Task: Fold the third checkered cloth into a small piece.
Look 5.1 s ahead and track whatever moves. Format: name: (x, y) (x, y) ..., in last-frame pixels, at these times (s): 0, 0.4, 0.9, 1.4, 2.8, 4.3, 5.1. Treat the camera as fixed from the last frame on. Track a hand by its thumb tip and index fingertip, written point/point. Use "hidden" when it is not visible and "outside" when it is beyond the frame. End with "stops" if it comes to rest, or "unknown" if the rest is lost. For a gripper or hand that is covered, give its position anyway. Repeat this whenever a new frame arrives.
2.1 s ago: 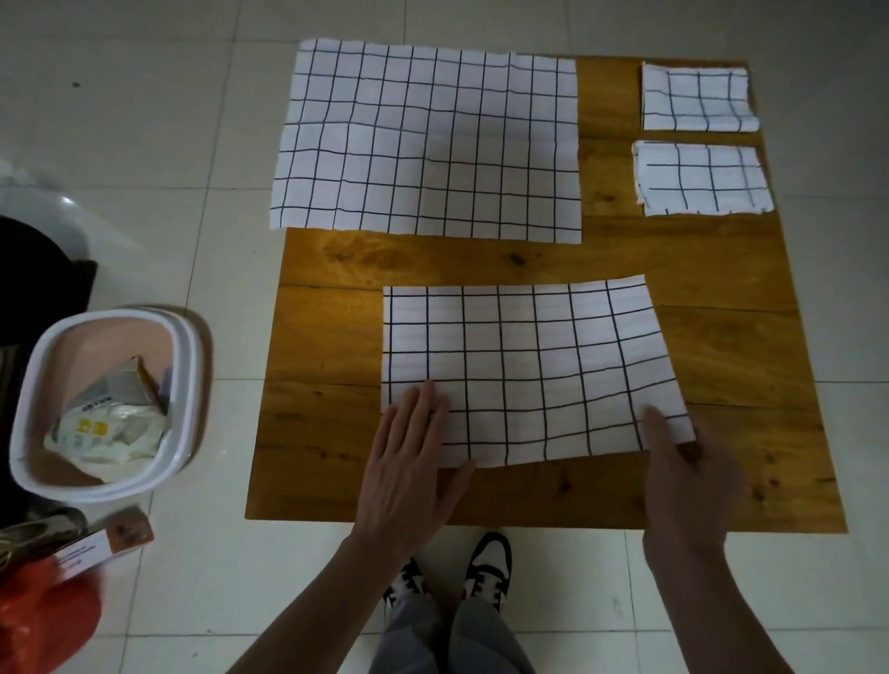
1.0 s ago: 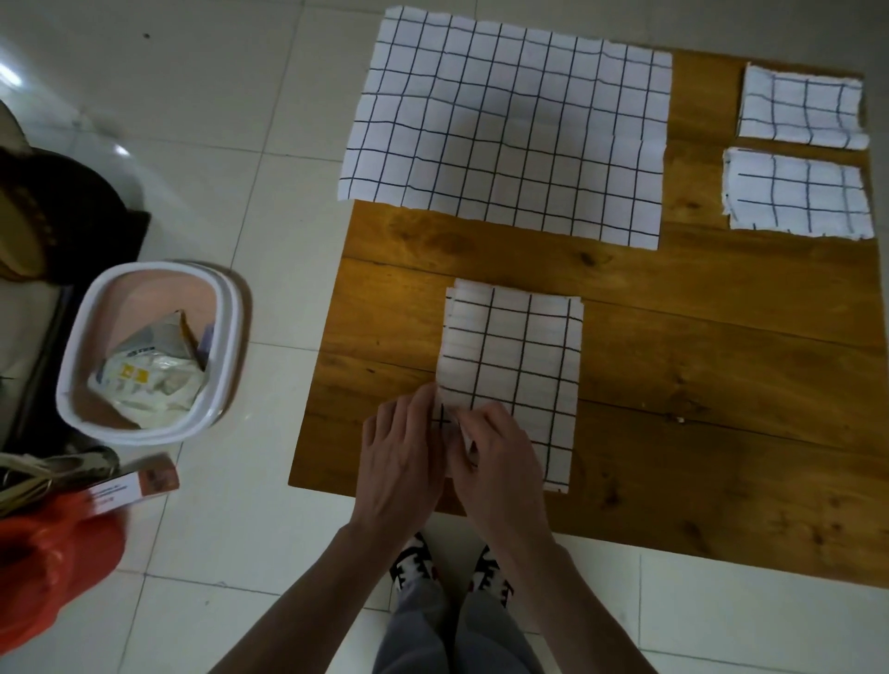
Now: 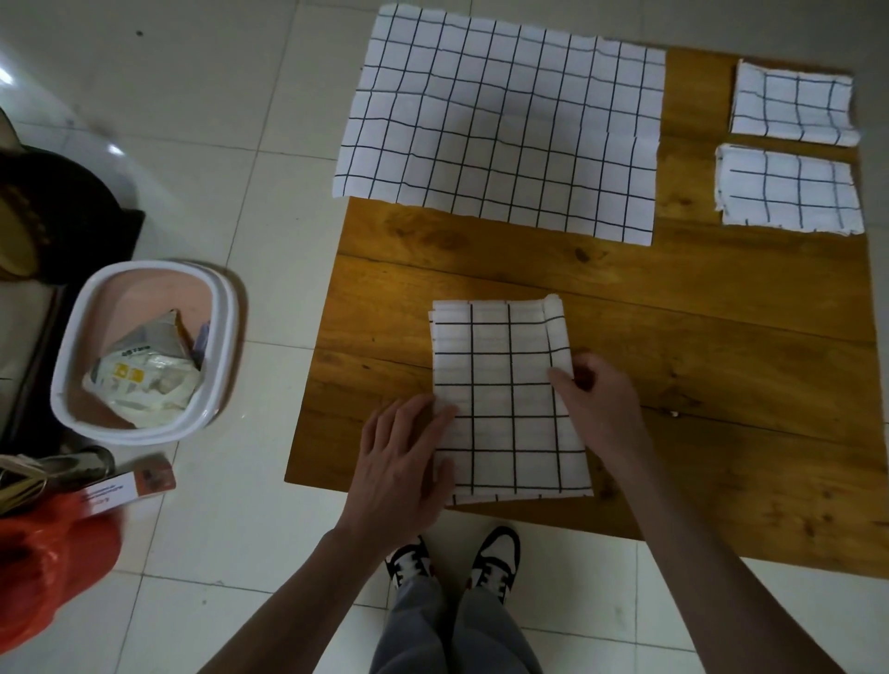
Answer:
white checkered cloth: (508, 399) (551, 354) (529, 373) (529, 371) (528, 363) stops
left hand: (454, 459)/(449, 409) (462, 426)/(437, 375) (459, 429)/(445, 382) (480, 438)/(473, 393) (463, 410)/(460, 348) (473, 422)/(450, 369) (472, 423)/(449, 369)
right hand: (549, 369)/(553, 370) (596, 368)/(603, 371) (599, 389)/(603, 398) (509, 425)/(511, 374) (564, 397)/(605, 351) (600, 412)/(636, 376) (584, 412)/(623, 401)

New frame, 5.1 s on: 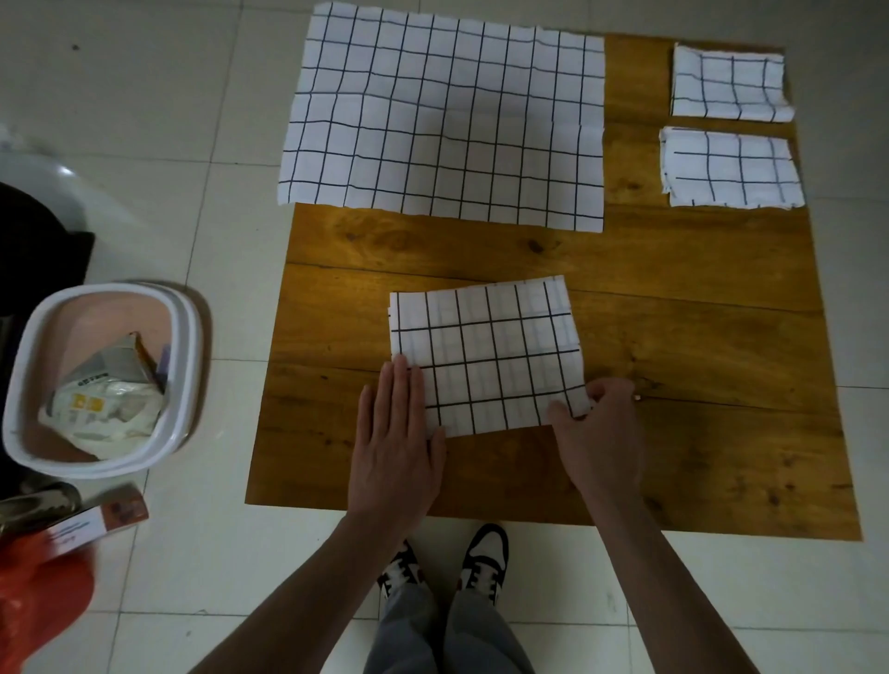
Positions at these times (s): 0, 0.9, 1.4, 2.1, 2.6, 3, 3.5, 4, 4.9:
white checkered cloth: (488, 357) (481, 357) (462, 362) (438, 362) (443, 378) (441, 373) (455, 358) (459, 361) (440, 362)
left hand: (436, 424)/(409, 372) (449, 466)/(458, 393) (487, 475)/(477, 409) (423, 457)/(396, 419) (425, 457)/(414, 432) (433, 463)/(436, 438) (418, 440)/(410, 400) (447, 446)/(426, 393) (450, 468)/(403, 411)
right hand: (548, 403)/(584, 389) (539, 381)/(536, 375) (507, 417)/(513, 376) (418, 436)/(423, 398) (482, 395)/(476, 361) (474, 361)/(461, 324) (507, 378)/(513, 342) (466, 441)/(460, 390) (488, 438)/(494, 372)

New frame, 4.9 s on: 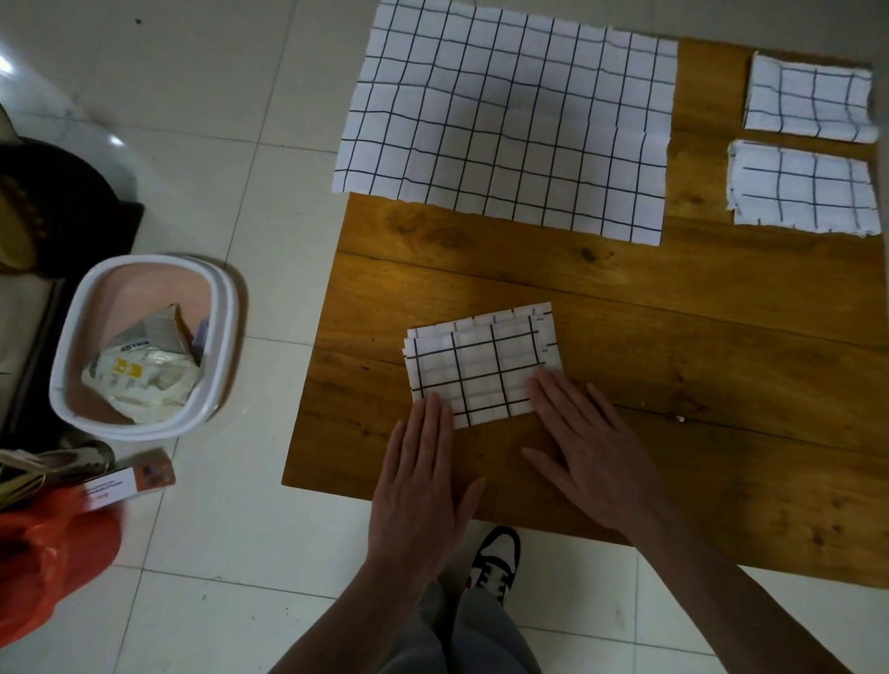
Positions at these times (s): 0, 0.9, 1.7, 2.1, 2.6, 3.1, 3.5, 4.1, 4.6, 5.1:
white checkered cloth: (482, 364) (487, 362) (537, 371) (631, 364) hidden hidden hidden hidden hidden hidden
left hand: (484, 471)/(441, 409) (449, 383)/(415, 377) (496, 359)/(502, 323) (624, 265)/(626, 226) unknown
right hand: (524, 445)/(535, 380) (516, 428)/(532, 377) (531, 350)/(540, 265) (659, 314)/(653, 269) unknown

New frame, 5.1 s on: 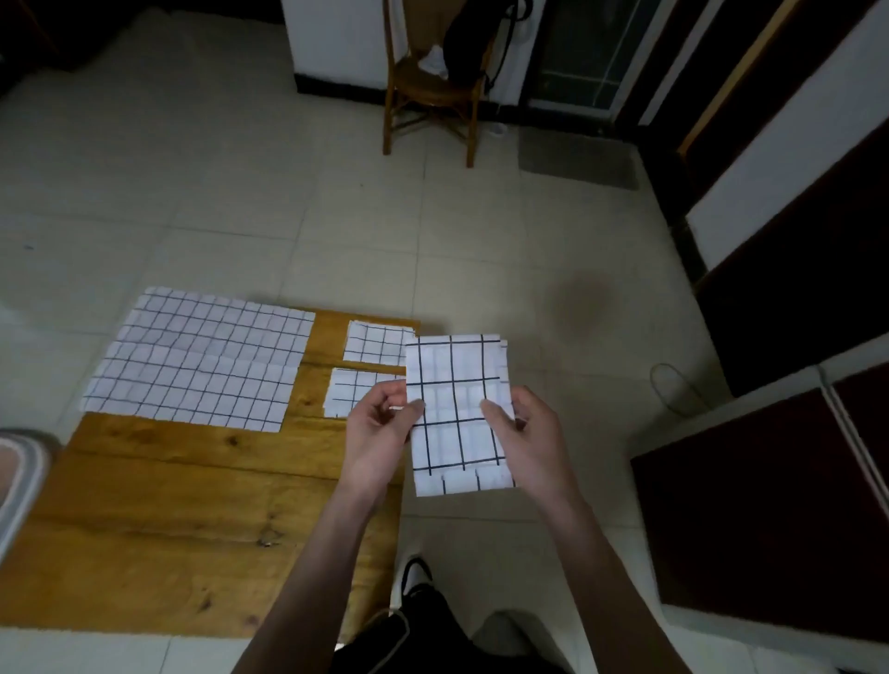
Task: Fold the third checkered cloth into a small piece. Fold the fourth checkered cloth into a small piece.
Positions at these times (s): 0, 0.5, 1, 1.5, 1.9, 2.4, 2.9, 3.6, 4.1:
white checkered cloth: (460, 414) (362, 388) (326, 408) (342, 456) (353, 469) (355, 467) (348, 464) (341, 461) (341, 461)
left hand: (419, 407)/(413, 397) (319, 394)/(314, 390) (301, 425)/(293, 419) (323, 485)/(312, 483) (337, 496)/(329, 495) (337, 492)/(327, 489) (311, 492)/(306, 500) (195, 608)/(132, 647) outside
right hand: (485, 402)/(493, 416) (375, 360)/(371, 362) (331, 376)/(337, 377) (340, 428)/(343, 429) (347, 446)/(347, 446) (352, 445)/(353, 443) (345, 441)/(327, 422) (215, 516)/(159, 492) outside

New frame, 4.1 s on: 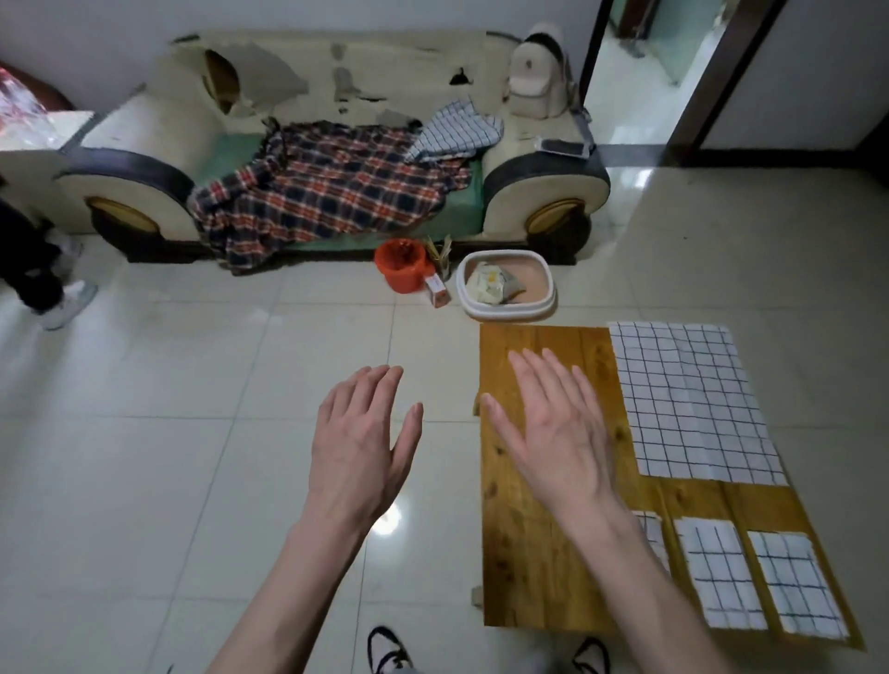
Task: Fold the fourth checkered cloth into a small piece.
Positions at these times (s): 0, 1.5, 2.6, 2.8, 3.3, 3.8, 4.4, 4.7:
left hand: (412, 406)/(391, 373) (460, 143)/(458, 139) (608, 96)/(620, 94) (657, 109)/(671, 106) (761, 143)/(778, 147) (849, 201)/(869, 215) (804, 275)/(807, 301) (765, 323)/(770, 342)
right hand: (492, 396)/(519, 358) (494, 157)/(521, 162) (624, 110)/(651, 124) (674, 125)/(703, 140) (760, 170)/(787, 192) (840, 216)/(852, 251) (745, 285)/(738, 314) (710, 322)/(704, 349)

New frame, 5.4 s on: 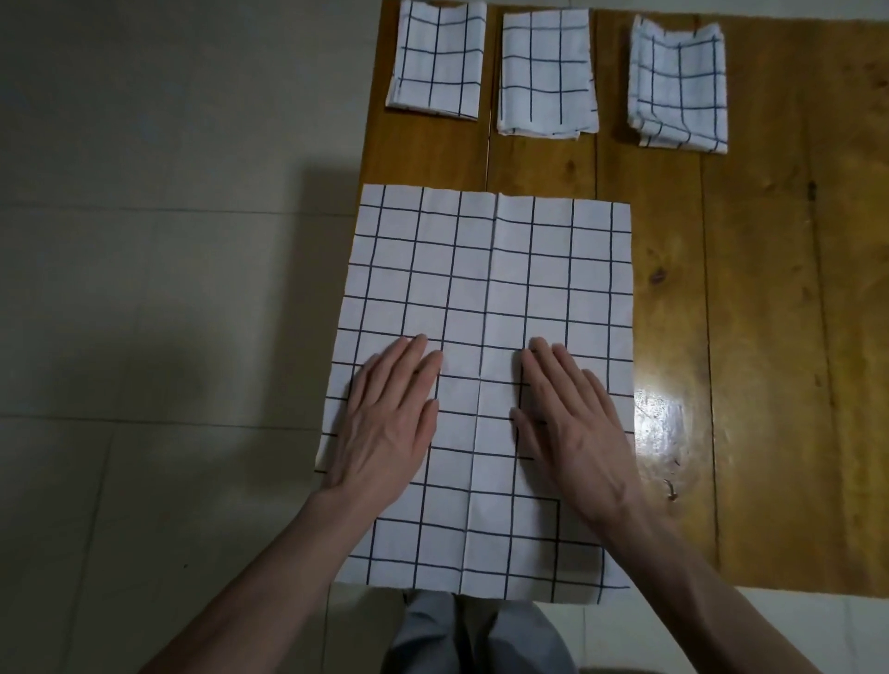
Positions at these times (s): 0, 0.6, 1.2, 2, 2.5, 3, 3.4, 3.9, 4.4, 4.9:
white checkered cloth: (481, 385) (486, 406) (533, 292) (524, 332) (525, 340) (523, 343) (521, 343) (523, 343) (521, 342) (536, 340)
left hand: (429, 394)/(430, 349) (423, 402)/(423, 402) (399, 227)/(429, 196) (403, 445)/(441, 406) (445, 456)/(454, 405) (502, 479)/(488, 409) (452, 472)/(417, 401) (467, 470)/(434, 398) (520, 480)/(501, 410) (537, 477)/(514, 409)
right hand: (521, 409)/(531, 353) (542, 409)/(538, 398) (681, 234)/(663, 207) (660, 458)/(639, 404) (650, 456)/(645, 409) (533, 481)/(550, 411) (610, 479)/(642, 413) (636, 442)/(675, 397) (633, 419)/(686, 417) (658, 401)/(671, 402)

